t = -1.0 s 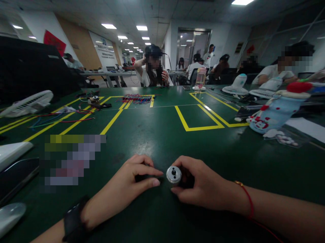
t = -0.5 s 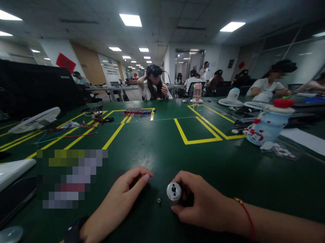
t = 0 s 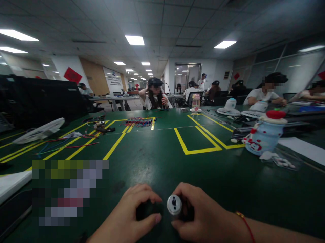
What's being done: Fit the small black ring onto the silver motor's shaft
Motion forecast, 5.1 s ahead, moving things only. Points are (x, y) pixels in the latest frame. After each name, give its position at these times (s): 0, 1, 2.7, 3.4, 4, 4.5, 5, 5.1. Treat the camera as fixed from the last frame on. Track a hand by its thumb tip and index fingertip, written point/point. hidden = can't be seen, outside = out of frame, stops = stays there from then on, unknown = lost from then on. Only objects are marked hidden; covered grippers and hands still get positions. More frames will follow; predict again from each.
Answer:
small black ring: hidden hidden (171, 204) (173, 202) (172, 202) (169, 198) (164, 204) (163, 205)
left hand: (157, 215)/(162, 206) (160, 193)/(166, 196) (157, 192)/(160, 195) (152, 193)/(155, 200) (162, 200)/(170, 195) (165, 195)/(170, 199) (157, 211)/(163, 210) (157, 212)/(163, 210)
right hand: (180, 228)/(175, 209) (175, 232)/(173, 207) (171, 227)/(172, 206) (176, 232)/(173, 206) (175, 228)/(172, 208) (175, 230)/(174, 210) stops

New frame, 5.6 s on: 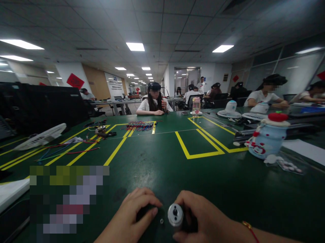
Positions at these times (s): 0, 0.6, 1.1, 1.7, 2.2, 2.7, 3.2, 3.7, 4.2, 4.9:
small black ring: (161, 221) (161, 221) hidden hidden hidden (174, 210) (175, 211) (177, 211) (174, 211) (166, 226)
left hand: (156, 210)/(163, 210) (153, 211)/(161, 214) (158, 229)/(164, 225) (160, 228)/(165, 217) (159, 231)/(164, 223) (172, 211)/(181, 213) (166, 212)/(174, 200) (152, 205)/(159, 208) (171, 211)/(179, 213) (165, 227)/(170, 227)

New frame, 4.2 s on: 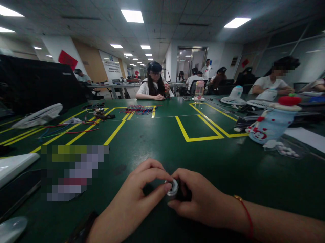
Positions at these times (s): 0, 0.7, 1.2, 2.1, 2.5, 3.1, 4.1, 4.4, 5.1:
small black ring: (171, 184) (163, 196) (162, 195) (170, 180) (171, 182) (170, 184) (172, 184) (172, 184) (171, 178)
left hand: (168, 184)/(176, 186) (162, 197)/(167, 197) (153, 176)/(148, 184) (163, 181)/(172, 179) (166, 182)/(175, 181) (170, 185)/(176, 183) (154, 191)/(161, 189) (159, 185)/(164, 186) (168, 178)/(173, 180)

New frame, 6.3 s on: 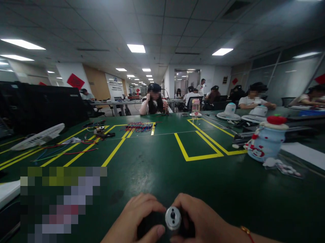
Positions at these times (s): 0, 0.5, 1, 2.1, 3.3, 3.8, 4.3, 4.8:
small black ring: hidden hidden hidden (173, 213) (171, 213) (164, 222) (164, 231) (164, 231)
left hand: (162, 231)/(166, 217) (160, 209)/(165, 213) (167, 215)/(174, 219) (153, 206)/(158, 211) (170, 215)/(177, 216) (161, 218)/(165, 225) (160, 217)/(166, 220) (156, 235)/(161, 226)
right hand: outside/(174, 219) outside/(175, 220) outside/(176, 223) outside/(173, 223) (178, 241)/(174, 223) outside/(175, 222) stops

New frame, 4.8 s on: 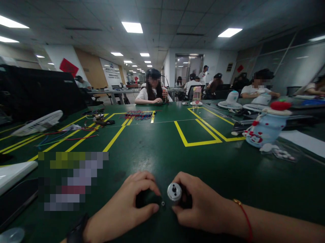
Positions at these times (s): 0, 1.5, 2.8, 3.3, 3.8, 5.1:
small black ring: (163, 203) (173, 190) (163, 203) (162, 203) (162, 203) (171, 190)
left hand: (155, 207)/(160, 200) (149, 188)/(155, 196) (161, 203)/(166, 204) (154, 193)/(161, 194) (148, 202)/(151, 196) (164, 194)/(177, 190)

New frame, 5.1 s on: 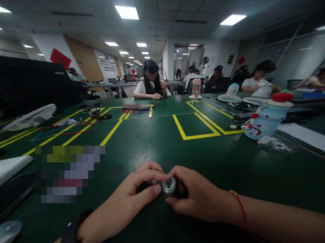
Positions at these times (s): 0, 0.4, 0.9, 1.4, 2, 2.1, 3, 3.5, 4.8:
small black ring: (169, 182) (170, 181) (172, 181) (170, 180) (160, 196) (160, 196) (159, 196) (158, 187) (169, 179)
left hand: (161, 186)/(174, 182) (148, 173)/(154, 172) (148, 177)/(152, 182) (169, 182)/(176, 177) (157, 197)/(164, 196) (158, 198)/(165, 197) (146, 189)/(151, 190) (157, 188)/(159, 189) (167, 177)/(173, 181)

